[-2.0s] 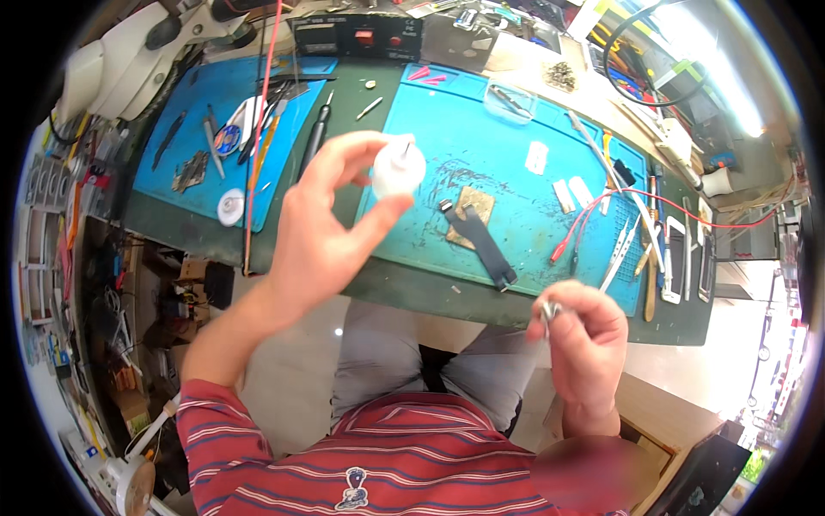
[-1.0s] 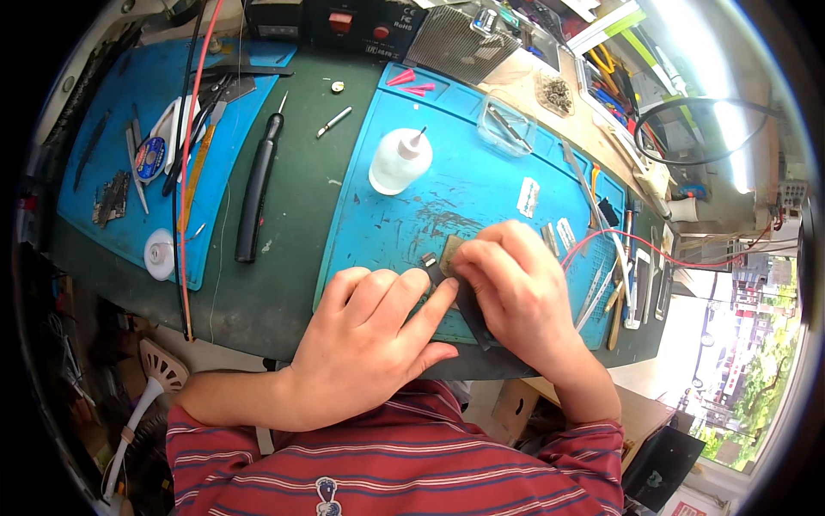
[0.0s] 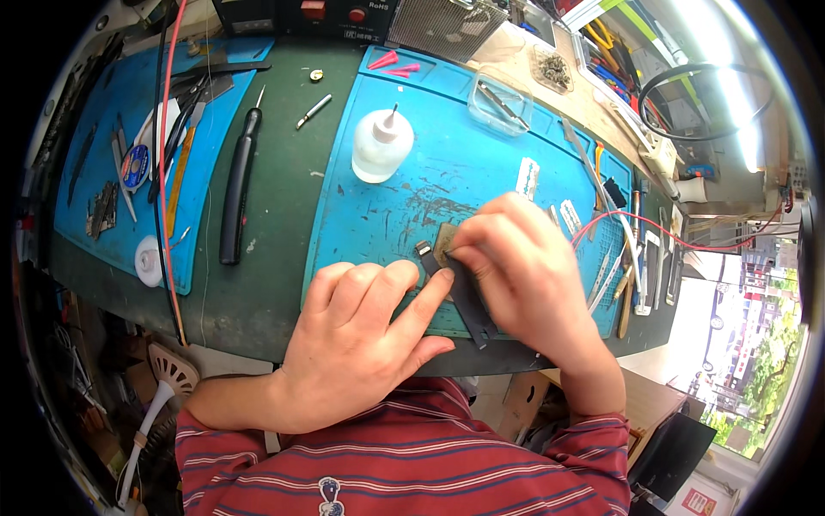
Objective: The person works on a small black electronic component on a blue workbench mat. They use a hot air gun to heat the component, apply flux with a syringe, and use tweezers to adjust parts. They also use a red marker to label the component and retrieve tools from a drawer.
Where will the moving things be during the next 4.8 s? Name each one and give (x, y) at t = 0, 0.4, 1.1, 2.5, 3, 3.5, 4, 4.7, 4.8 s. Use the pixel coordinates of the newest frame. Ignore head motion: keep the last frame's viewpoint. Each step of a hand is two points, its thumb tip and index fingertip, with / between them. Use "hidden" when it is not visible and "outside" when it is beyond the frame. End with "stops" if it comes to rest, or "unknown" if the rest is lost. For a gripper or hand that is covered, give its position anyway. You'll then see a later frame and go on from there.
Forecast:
black forked flex cable: (462, 293) (463, 291) (463, 290) (467, 300) (492, 281) (492, 285) (494, 294) stops
crumpled white wipe: hidden hidden hidden (577, 315) (591, 288) stops
left hand: (437, 345)/(444, 280) (434, 343)/(442, 279) (435, 343)/(443, 277) (390, 272)/(421, 246) (402, 282)/(401, 270) (426, 285)/(428, 272) (410, 288)/(426, 278) (493, 428)/(503, 430) (490, 424)/(502, 422)
right hand: (468, 248)/(470, 242) (473, 236)/(475, 229) (463, 245)/(468, 241) (578, 317)/(588, 311) (557, 320)/(584, 296) (517, 304)/(526, 273) (567, 396)/(562, 387) (509, 501)/(511, 498) (512, 501)/(514, 498)

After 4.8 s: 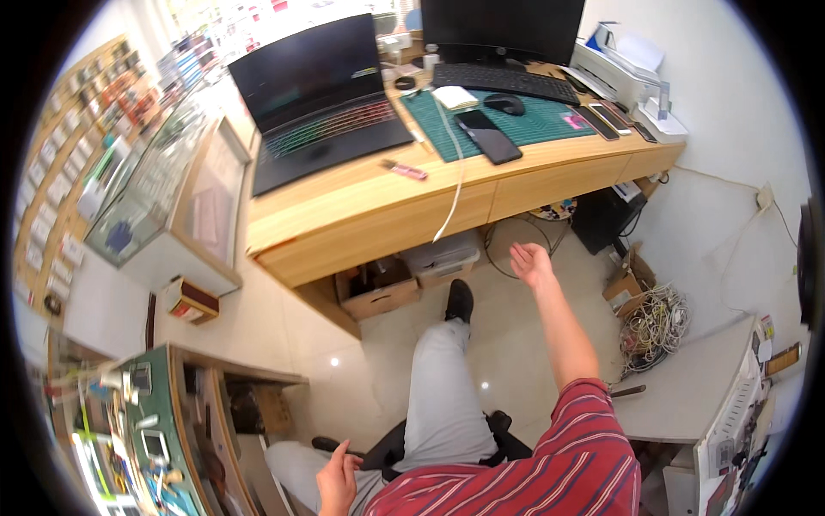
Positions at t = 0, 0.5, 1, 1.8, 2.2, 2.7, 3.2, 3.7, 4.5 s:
red marker pen: hidden hidden hidden (534, 183) (463, 230) (376, 333) outside outside outside
wooden desk drawer: (562, 184) (576, 208) (586, 231) (587, 207) (563, 183) (489, 198) hidden hidden hidden
left hand: (352, 460)/(348, 444) (458, 326)/(460, 295) (514, 220)/(518, 215) (516, 190)/(517, 183) (419, 250)/(424, 240) (351, 371)/(360, 363) outside outside outside
right hand: (525, 246)/(521, 241) (539, 247)/(538, 234) (583, 263)/(575, 255) (571, 261)/(593, 226) (553, 221)/(567, 197) (378, 340)/(368, 339) outside outside outside

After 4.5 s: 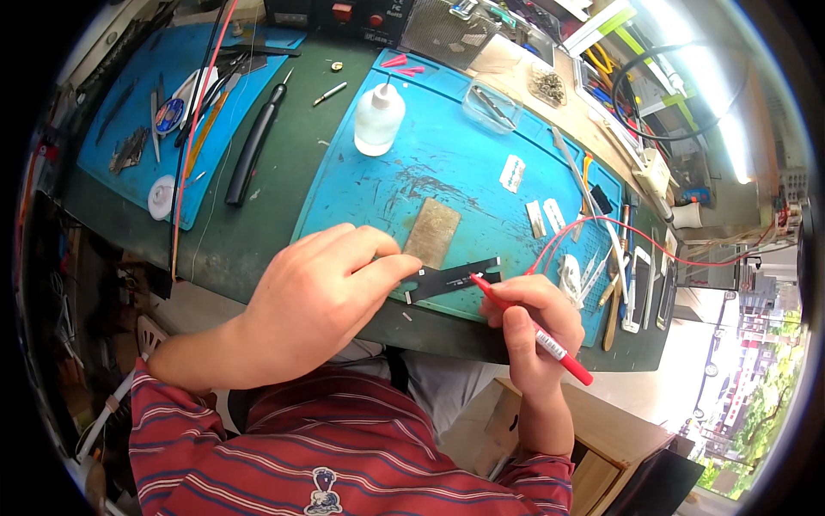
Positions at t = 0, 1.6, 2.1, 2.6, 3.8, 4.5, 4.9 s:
red marker pen: (538, 334) (524, 339) (517, 340) (518, 345) (521, 347) (529, 343) (525, 341)
left hand: (384, 292)/(414, 262) (387, 316)/(421, 302) unknown
right hand: (504, 310)/(498, 290) (487, 311)/(484, 304) (472, 308)/(473, 311) (465, 314)/(472, 314) (472, 313)/(478, 316) (484, 307)/(485, 314) (482, 308)/(483, 313)

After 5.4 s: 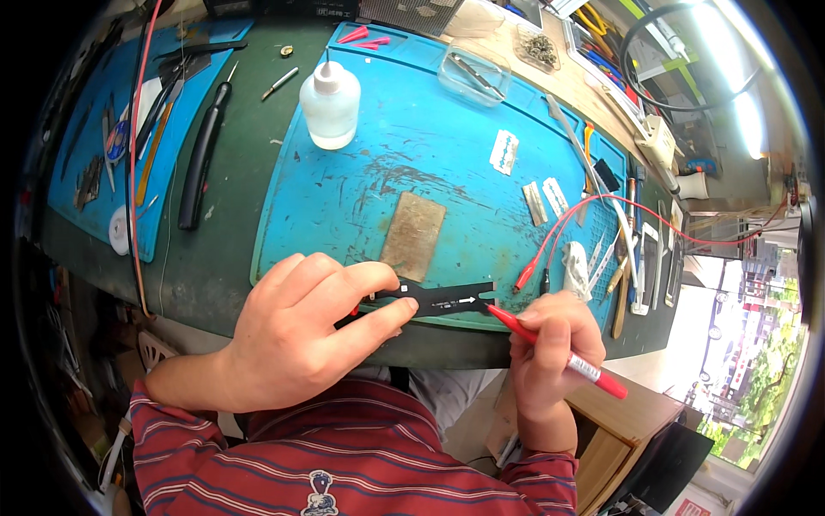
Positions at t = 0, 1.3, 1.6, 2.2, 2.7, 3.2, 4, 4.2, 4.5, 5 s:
red marker pen: (562, 355) (460, 402) (430, 411) (415, 446) (438, 444) (476, 493) outside outside hidden hidden
left hand: (375, 329)/(409, 306) (382, 392)/(440, 373) (399, 442)/(430, 431) (413, 464)/(447, 456) (433, 465)/(437, 457) (479, 509)/(487, 507) outside (528, 505)/(545, 507) (471, 419)/(497, 413) (406, 348)/(408, 320)
right hand: (544, 322)/(525, 323) (476, 444)/(461, 419) (445, 434)/(436, 420) (428, 437)/(414, 442) (496, 473)/(492, 463) outside/(519, 515) outside outside outside outside

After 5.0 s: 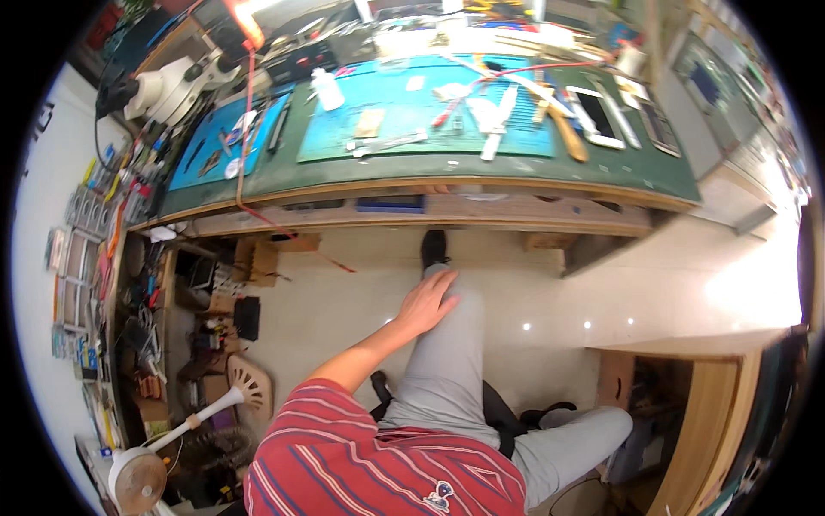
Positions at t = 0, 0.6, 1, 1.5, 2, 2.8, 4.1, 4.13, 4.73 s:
black forked flex cable: (387, 142) (387, 142) (387, 142) (387, 142) (391, 147) (359, 175) (348, 139) stops
orange and black flex cable: (481, 68) (481, 68) (481, 68) (481, 68) (481, 68) hidden (500, 93) (500, 93) (492, 57)
left hand: (455, 302)/(452, 274) (349, 253)/(349, 238) (327, 167)/(323, 143) (346, 156)/(343, 150) (283, 217)/(285, 199) (315, 190)/(309, 157) (299, 148)/(300, 137) stops

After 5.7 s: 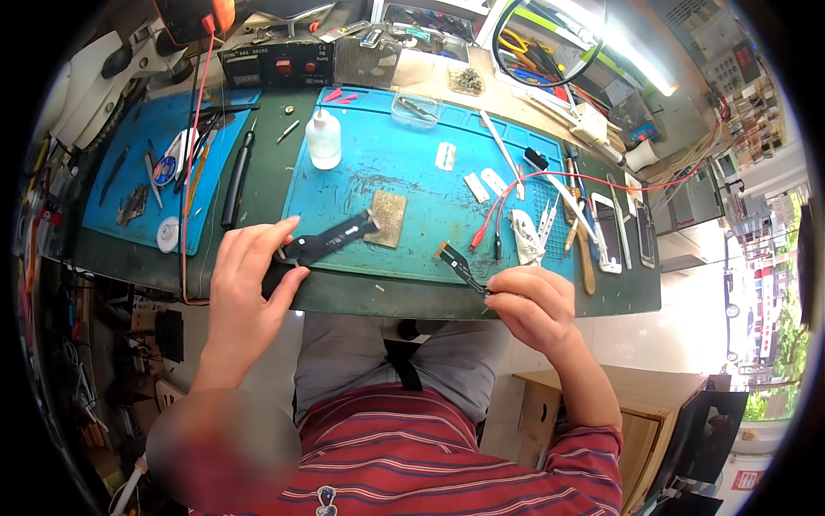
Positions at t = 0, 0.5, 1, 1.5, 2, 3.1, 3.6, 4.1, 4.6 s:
black forked flex cable: (329, 240) (307, 223) (307, 223) (307, 223) (307, 223) hidden hidden hidden hidden
orange and black flex cable: (464, 270) (417, 314) (413, 279) (427, 288) (433, 240) hidden hidden hidden hidden
left hand: (293, 271)/(295, 218) (387, 319)/(388, 258) (390, 299)/(392, 263) (383, 305)/(391, 291) (356, 288)/(360, 251) (514, 373)/(527, 344) (599, 402)/(627, 395) (586, 398)/(615, 401) (528, 438)/(556, 429)
right hand: (497, 300)/(495, 296) (470, 332)/(466, 325) (461, 284)/(458, 261) (462, 280)/(459, 267) (461, 215)/(464, 206) outside outside outside outside

